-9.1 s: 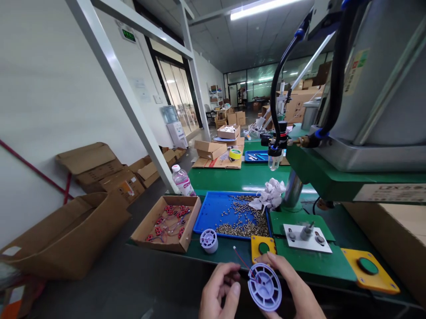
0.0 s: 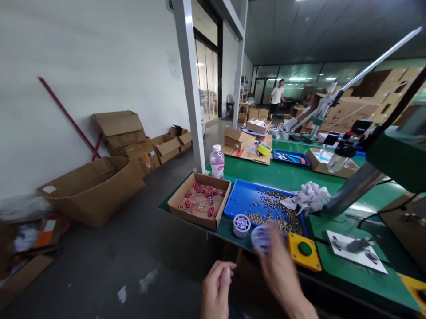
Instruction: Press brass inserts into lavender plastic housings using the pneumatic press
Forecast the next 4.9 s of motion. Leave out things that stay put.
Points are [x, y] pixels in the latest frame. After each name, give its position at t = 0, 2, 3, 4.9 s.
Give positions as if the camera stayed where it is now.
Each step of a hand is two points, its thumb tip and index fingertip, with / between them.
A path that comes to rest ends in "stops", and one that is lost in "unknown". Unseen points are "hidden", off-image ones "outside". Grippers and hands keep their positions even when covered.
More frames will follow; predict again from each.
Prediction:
lavender plastic housing with wires: [262, 239] [315, 248] [372, 257] hidden
left hand: [230, 265]/[236, 266] [311, 258]/[313, 248] [352, 253]/[360, 264] unknown
right hand: [268, 239]/[267, 227] [334, 244]/[309, 231] [406, 263]/[372, 240] unknown

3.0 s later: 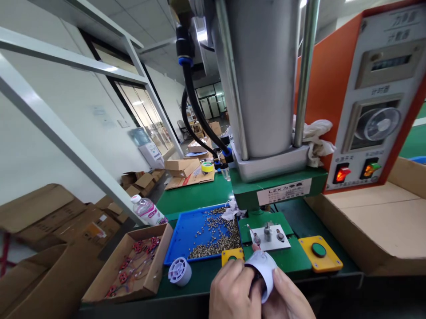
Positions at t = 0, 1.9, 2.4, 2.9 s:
lavender plastic housing with wires: [261, 275] hidden hidden [244, 298]

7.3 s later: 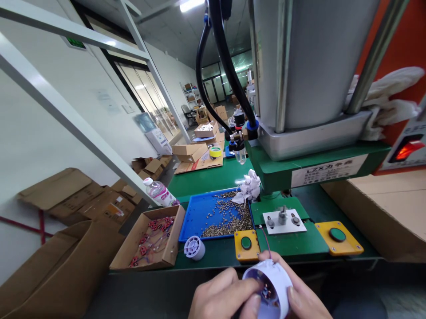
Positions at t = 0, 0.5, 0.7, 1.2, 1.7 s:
lavender plastic housing with wires: hidden hidden [264, 285] [212, 263] [210, 262]

